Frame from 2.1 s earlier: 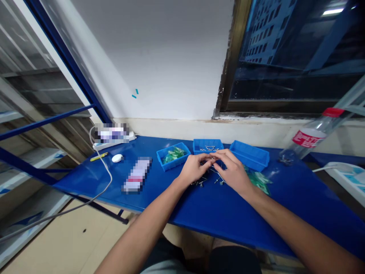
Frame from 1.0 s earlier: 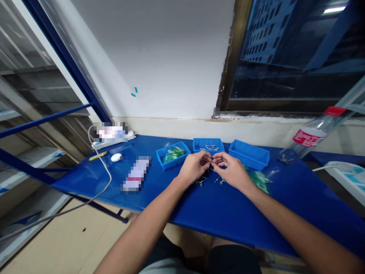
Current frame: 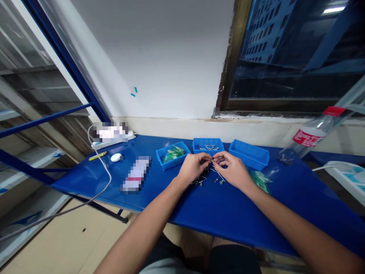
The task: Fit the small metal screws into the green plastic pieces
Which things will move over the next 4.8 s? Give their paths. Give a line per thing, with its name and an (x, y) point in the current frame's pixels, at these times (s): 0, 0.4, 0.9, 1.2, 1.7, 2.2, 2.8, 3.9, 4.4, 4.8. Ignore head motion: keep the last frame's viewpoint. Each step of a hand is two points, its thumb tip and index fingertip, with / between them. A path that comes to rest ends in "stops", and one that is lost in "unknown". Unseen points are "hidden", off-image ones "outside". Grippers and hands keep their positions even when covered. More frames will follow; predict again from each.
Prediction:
small metal screw: (212, 160) (219, 152) hidden hidden hidden hidden hidden hidden hidden hidden
small metal screw: hidden hidden hidden hidden (209, 159) (213, 161) (214, 160) (219, 154) (224, 142) hidden
left hand: (210, 164)/(212, 160) (216, 170)/(217, 163) (211, 170)/(214, 166) (209, 169)/(212, 166) (209, 160)/(212, 158) (211, 161)/(213, 159) (214, 161)/(215, 161) (209, 158)/(211, 151) (198, 155)/(198, 152) (201, 155)/(201, 155)
right hand: (215, 164)/(214, 159) (223, 154)/(218, 151) (238, 146)/(235, 143) (238, 147)/(237, 146) (224, 156)/(221, 154) (216, 164)/(215, 163) (216, 163)/(216, 161) (220, 155)/(221, 155) (231, 148)/(225, 146) (228, 144)/(221, 140)

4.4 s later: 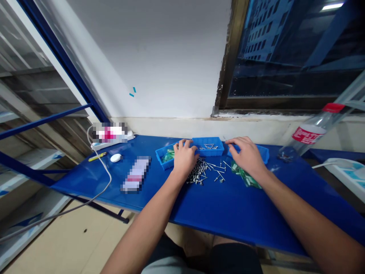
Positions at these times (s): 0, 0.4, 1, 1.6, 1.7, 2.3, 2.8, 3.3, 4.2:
blue plastic bin: (208, 147) (207, 139) (211, 142) (211, 142) (211, 142) (211, 143) (211, 143) (204, 140) (207, 147)
bunch of small metal screws: (209, 147) (212, 144) (214, 147) (214, 147) (214, 148) (216, 149) (215, 149) (239, 139) hidden
left hand: (197, 154)/(197, 151) (200, 154)/(201, 154) (203, 156)/(205, 157) (201, 156)/(211, 151) (201, 156)/(212, 151) (202, 157)/(212, 150) (203, 157)/(206, 157) (199, 151)/(198, 149) (196, 152)/(195, 147)
right hand: (230, 146)/(224, 145) (227, 142)/(221, 139) (222, 143)/(225, 143) (222, 143)/(222, 145) (221, 143)/(221, 144) (220, 147)/(221, 147) (222, 148)/(222, 148) (242, 138)/(242, 139) (225, 152)/(219, 150)

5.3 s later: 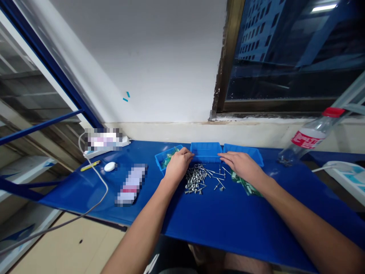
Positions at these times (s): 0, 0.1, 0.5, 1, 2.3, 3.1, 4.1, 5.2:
small metal screw: hidden hidden hidden hidden (219, 160) (223, 162) (220, 165) (226, 148)
left hand: (192, 158)/(195, 157) (192, 158)/(195, 157) (194, 157)/(197, 153) (205, 164)/(209, 162) (216, 163)/(220, 160) (221, 163)/(222, 161) (218, 168)/(218, 152) (221, 180)/(222, 171)
right hand: (223, 160)/(217, 156) (223, 160)/(217, 155) (223, 160)/(219, 152) (216, 175)/(213, 176) (223, 165)/(221, 160) (223, 165)/(224, 163) (223, 166)/(222, 168) (226, 155)/(225, 158)

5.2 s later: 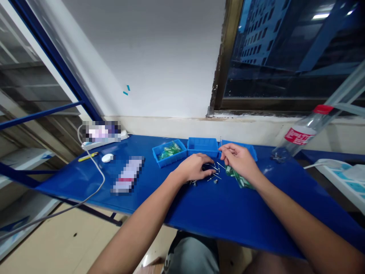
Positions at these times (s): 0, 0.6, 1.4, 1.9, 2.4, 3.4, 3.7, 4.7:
small metal screw: hidden hidden (216, 156) (212, 160) (214, 156) (215, 143) (210, 150) hidden
left hand: (215, 173)/(216, 165) (210, 167)/(214, 166) (216, 158)/(216, 153) (214, 164)/(209, 161) (214, 157)/(207, 150) (209, 149)/(210, 150) (199, 140)/(199, 142) (219, 165)/(218, 147)
right hand: (221, 149)/(220, 152) (223, 165)/(220, 167) (217, 159)/(214, 158) (215, 160)/(214, 161) (216, 159)/(215, 162) (216, 150)/(213, 153) (216, 151)/(218, 155) (226, 153)/(225, 153)

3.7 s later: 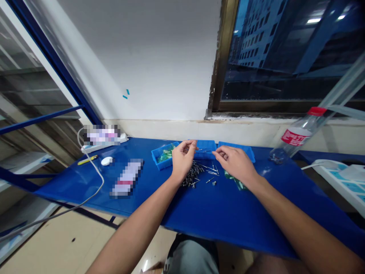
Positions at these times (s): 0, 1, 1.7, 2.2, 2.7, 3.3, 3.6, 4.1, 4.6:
small bag of green plastic pieces: hidden (217, 160) (219, 155) (211, 154) (218, 155) (213, 157) (205, 152) (166, 152) (172, 151)
left hand: (197, 142)/(197, 144) (217, 167)/(217, 149) (215, 158)/(213, 157) (212, 158)/(213, 154) (219, 163)/(217, 154) (213, 161)/(210, 155) (206, 154)/(206, 151) (161, 153)/(163, 150) (176, 146)/(182, 141)
right hand: (214, 153)/(217, 157) (224, 155)/(223, 155) (218, 158)/(221, 154) (219, 157)/(219, 149) (219, 158)/(220, 155) (217, 158)/(218, 155) (217, 157)/(217, 154) (217, 159)/(215, 159) (206, 179)/(199, 175)

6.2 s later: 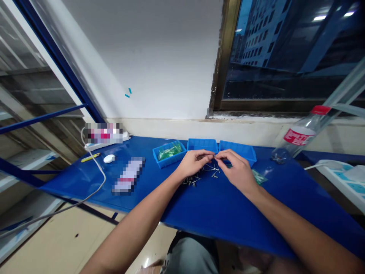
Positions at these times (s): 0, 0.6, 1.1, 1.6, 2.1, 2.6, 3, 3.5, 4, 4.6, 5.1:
small metal screw: (214, 155) (213, 160) (215, 159) (215, 160) (212, 157) (213, 157) (214, 162) (214, 161) (213, 160) (217, 149) (215, 145)
left hand: (213, 158)/(216, 155) (213, 163)/(205, 156) (214, 159)/(207, 150) (213, 160)/(213, 149) (211, 160)/(209, 149) (211, 160)/(209, 151) (214, 163)/(212, 156) (216, 163)/(216, 159) (210, 165)/(212, 152) (211, 159)/(212, 152) (212, 173)/(214, 168)
right hand: (219, 160)/(215, 160) (215, 160)/(216, 156) (216, 164)/(211, 151) (215, 161)/(213, 161) (215, 160)/(212, 157) (216, 160)/(213, 157) (217, 165)/(216, 163) (217, 163)/(214, 162) (215, 161)/(214, 161) (217, 157)/(217, 158) (217, 149)/(217, 158)

